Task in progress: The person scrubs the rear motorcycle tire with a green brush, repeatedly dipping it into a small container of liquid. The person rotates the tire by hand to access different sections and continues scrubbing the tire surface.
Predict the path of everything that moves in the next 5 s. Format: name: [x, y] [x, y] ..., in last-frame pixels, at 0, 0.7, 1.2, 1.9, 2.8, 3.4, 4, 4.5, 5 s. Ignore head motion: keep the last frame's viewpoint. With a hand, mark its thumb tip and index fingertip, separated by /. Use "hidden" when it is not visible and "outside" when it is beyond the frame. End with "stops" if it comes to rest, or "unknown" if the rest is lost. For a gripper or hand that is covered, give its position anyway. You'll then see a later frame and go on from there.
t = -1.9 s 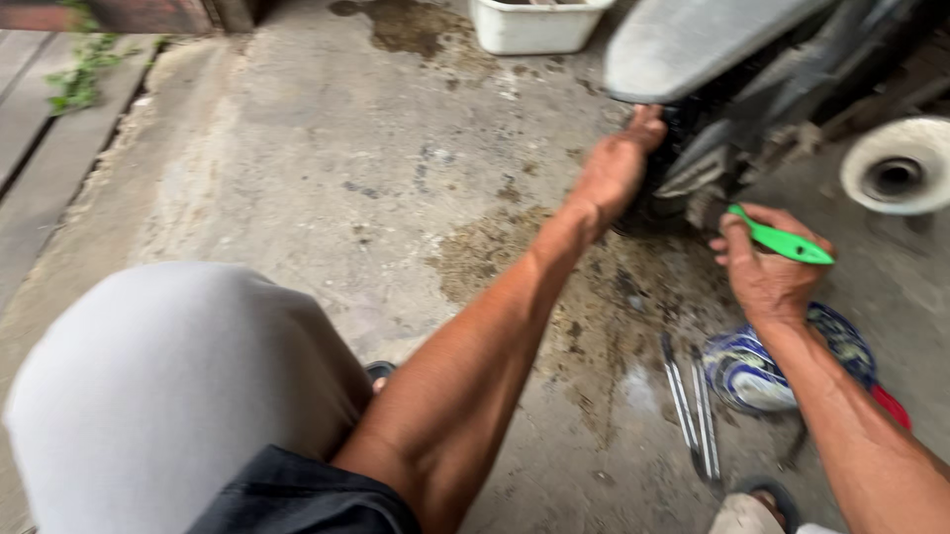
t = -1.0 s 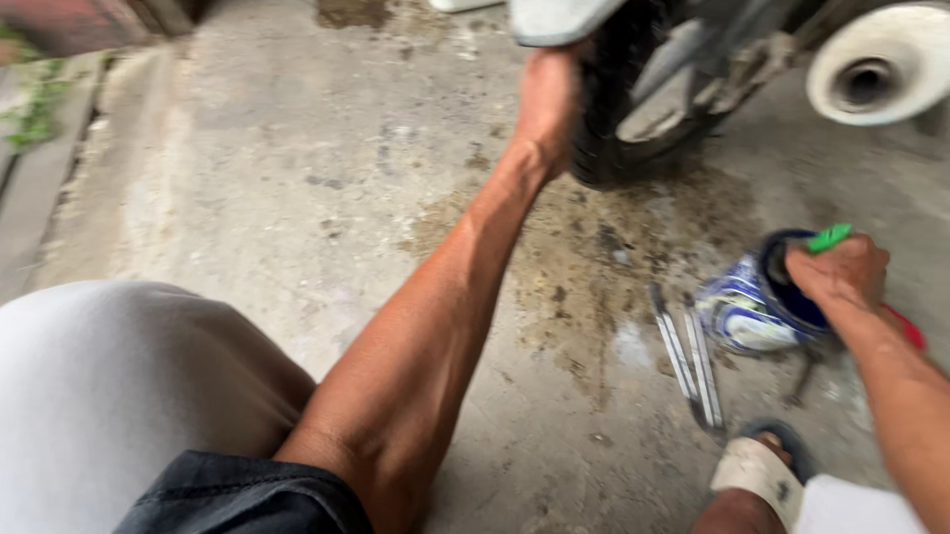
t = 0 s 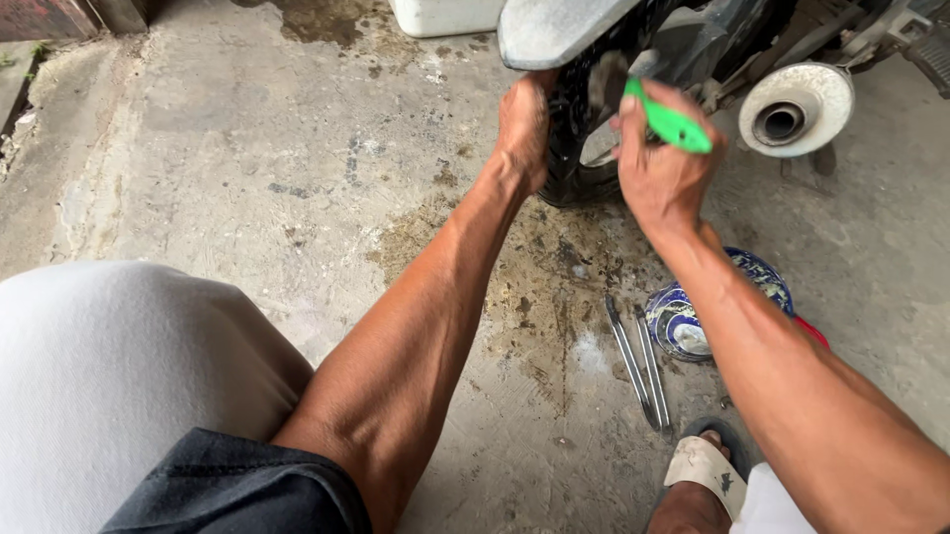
green-handled brush: [650, 110] [629, 156] [636, 146] [634, 104] [645, 112] [637, 139] [615, 154] [615, 152] [637, 183]
left hand: [542, 78]/[554, 84] [535, 93]/[545, 88] [532, 83]/[542, 74] [500, 97]/[530, 92] [542, 72]/[553, 67] [545, 77]/[565, 73] [553, 73]/[575, 84] [558, 74]/[579, 79] [560, 66]/[574, 67]
right hand: [631, 105]/[632, 91] [615, 141]/[617, 128] [618, 134]/[622, 117] [617, 104]/[624, 81] [630, 105]/[637, 83] [622, 133]/[624, 115] [603, 149]/[606, 133] [604, 145]/[605, 127] [622, 180]/[627, 162]

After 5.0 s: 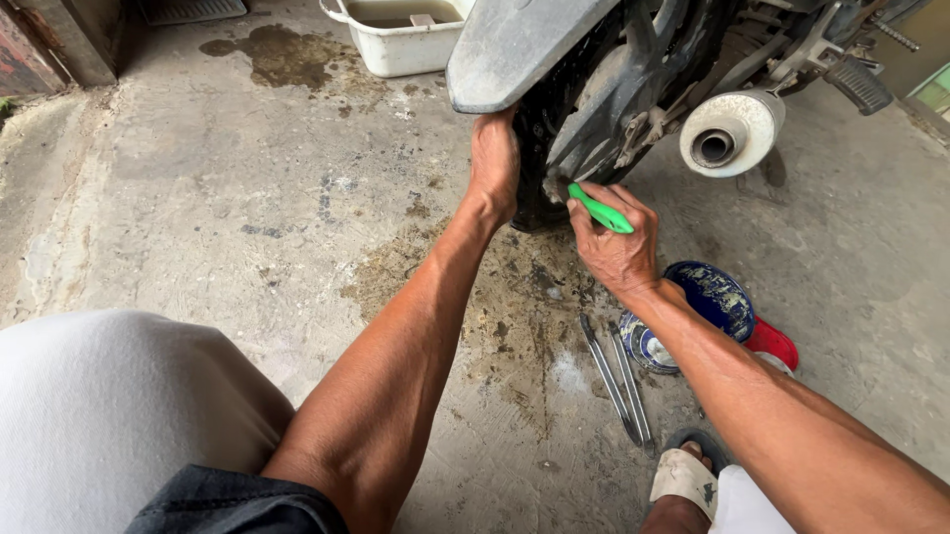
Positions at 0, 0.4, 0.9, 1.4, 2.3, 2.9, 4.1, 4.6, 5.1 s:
green-handled brush: [588, 203] [549, 174] [571, 190] [606, 136] [584, 157] [574, 146] [563, 177] [577, 179] [574, 175]
black motorcycle rear tire: [561, 126] [541, 125] [544, 128] [552, 125] [547, 127] [545, 130] [559, 128] [559, 128] [554, 135]
left hand: [507, 97]/[522, 98] [474, 122]/[492, 113] [484, 107]/[508, 111] [478, 132]/[485, 127] [464, 140]/[484, 131] [468, 139]/[487, 129] [502, 117]/[518, 134] [520, 122]/[512, 111] [524, 127]/[524, 113]
right hand: [574, 202]/[578, 185] [537, 177]/[541, 154] [560, 192]/[560, 175] [586, 132]/[589, 109] [567, 152]/[569, 133] [556, 143]/[561, 123] [547, 171]/[550, 156] [560, 175]/[562, 155] [558, 172]/[561, 159]

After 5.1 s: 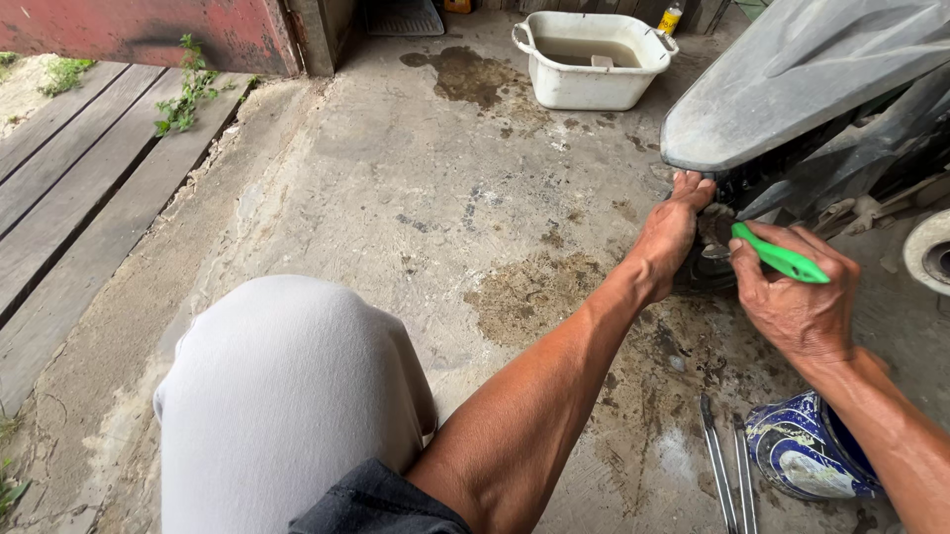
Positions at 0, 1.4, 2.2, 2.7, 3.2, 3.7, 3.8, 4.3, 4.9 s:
green-handled brush: [758, 246] [764, 254] [743, 217] [750, 227] [749, 242] [739, 222] [738, 231] [750, 211] [741, 216]
black motorcycle rear tire: [735, 200] [718, 194] [720, 186] [719, 194] [720, 190] [723, 195] stops
left hand: [706, 188]/[703, 174] [660, 186]/[660, 184] [658, 173]/[669, 180] [667, 172]/[676, 173] [665, 165]/[686, 175] [661, 180]/[685, 188] [663, 178]/[688, 184] [681, 167]/[699, 162] [671, 172]/[696, 180]
right hand: [740, 240]/[746, 227] [748, 250]/[752, 235] [726, 212]/[732, 196] [738, 225]/[742, 208] [731, 238]/[736, 225] [726, 216]/[733, 196] [723, 228]/[728, 211] [738, 205]/[745, 192] [729, 218]/[733, 203]

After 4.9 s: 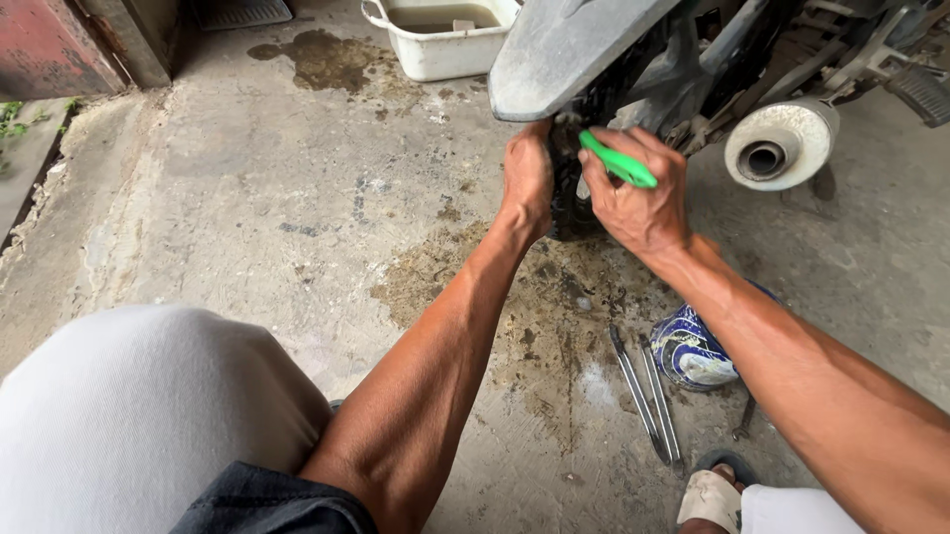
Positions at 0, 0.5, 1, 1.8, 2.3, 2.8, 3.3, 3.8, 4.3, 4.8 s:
green-handled brush: [603, 153] [606, 135] [616, 149] [632, 185] [602, 188] [593, 212] [616, 220] [778, 257] [726, 299] [723, 300]
left hand: [541, 118]/[567, 122] [534, 115]/[551, 98] [535, 116]/[553, 108] [529, 120]/[543, 114] [537, 122]/[546, 112] [536, 107]/[558, 115] [526, 106]/[537, 97] [534, 135]/[528, 126] [560, 151]/[526, 125] [556, 153]/[525, 129]
right hand: [592, 157]/[594, 141] [595, 136]/[600, 121] [601, 146]/[605, 129] [617, 179]/[618, 166] [596, 193]/[595, 180] [570, 212]/[578, 217] [605, 216]/[604, 206] [757, 256]/[761, 264] [707, 307]/[733, 320] [706, 309]/[728, 315]

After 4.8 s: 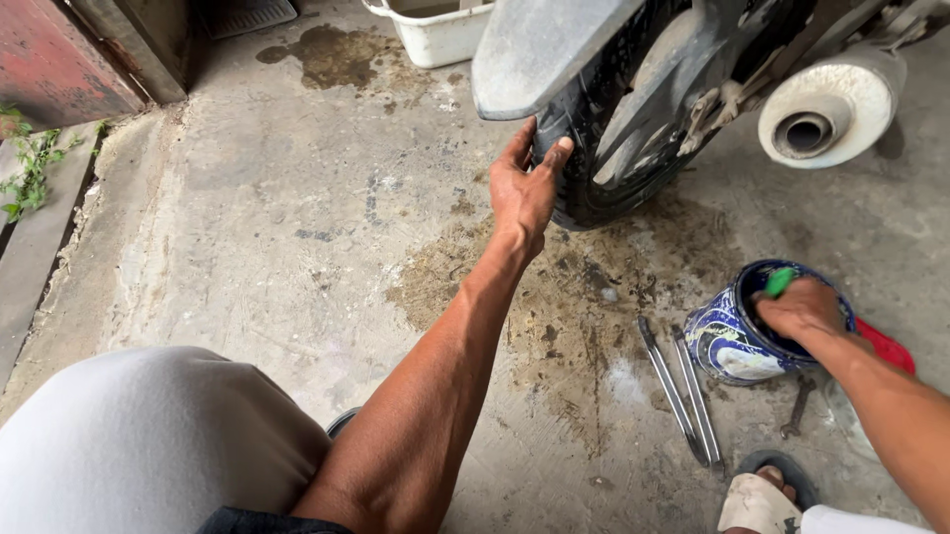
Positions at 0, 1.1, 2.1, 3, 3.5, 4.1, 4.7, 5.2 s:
green-handled brush: [775, 286] [625, 147] [644, 103] [598, 153] [629, 96] [611, 198] [629, 143] [628, 165]
black motorcycle rear tire: [616, 119] [613, 94] [611, 101] [605, 100] [608, 96] [613, 104] stops
left hand: [567, 141]/[530, 115] [537, 107]/[568, 116] [537, 109]/[562, 97] [543, 107]/[571, 96] [538, 104]/[555, 86] [535, 102]/[556, 99] [537, 99]/[563, 88] [524, 96]/[536, 78]
right hand: [755, 297]/[781, 302] [608, 151]/[611, 145] [624, 113]/[627, 97] [591, 157]/[589, 140] [606, 107]/[607, 97] [587, 230]/[605, 212] [618, 156]/[618, 142] [616, 167]/[618, 152]

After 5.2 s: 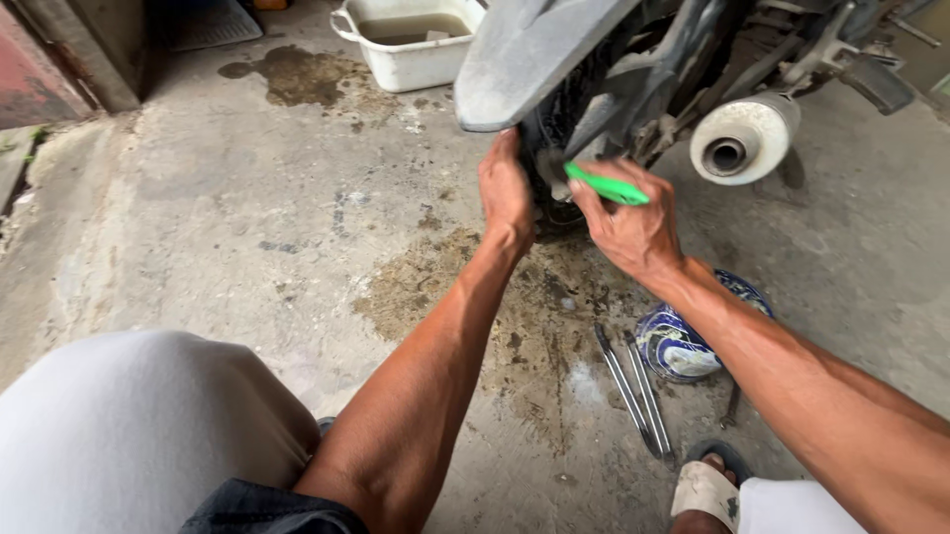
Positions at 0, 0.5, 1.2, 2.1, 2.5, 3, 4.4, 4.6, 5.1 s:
green-handled brush: [592, 181] [581, 192] [770, 280] [733, 303] [695, 273] [614, 206] [576, 204] [588, 211] [620, 185]
black motorcycle rear tire: [573, 136] [580, 129] [595, 131] [598, 130] [598, 138] [582, 129] [581, 132] [580, 133] [573, 132]
left hand: [505, 123]/[513, 110] [514, 129]/[530, 126] [523, 132]/[523, 124] [561, 130]/[541, 122] [556, 135]/[543, 129] [529, 123]/[522, 135] [513, 134]/[546, 154] [513, 129]/[539, 141] [498, 133]/[513, 135]
right hand: [583, 182]/[584, 171] [575, 196]/[574, 183] [754, 281]/[761, 290] [700, 322]/[711, 318] [734, 256]/[744, 262] [621, 203]/[618, 198] [576, 216]/[575, 199] [591, 220]/[586, 211] [621, 190]/[620, 174]

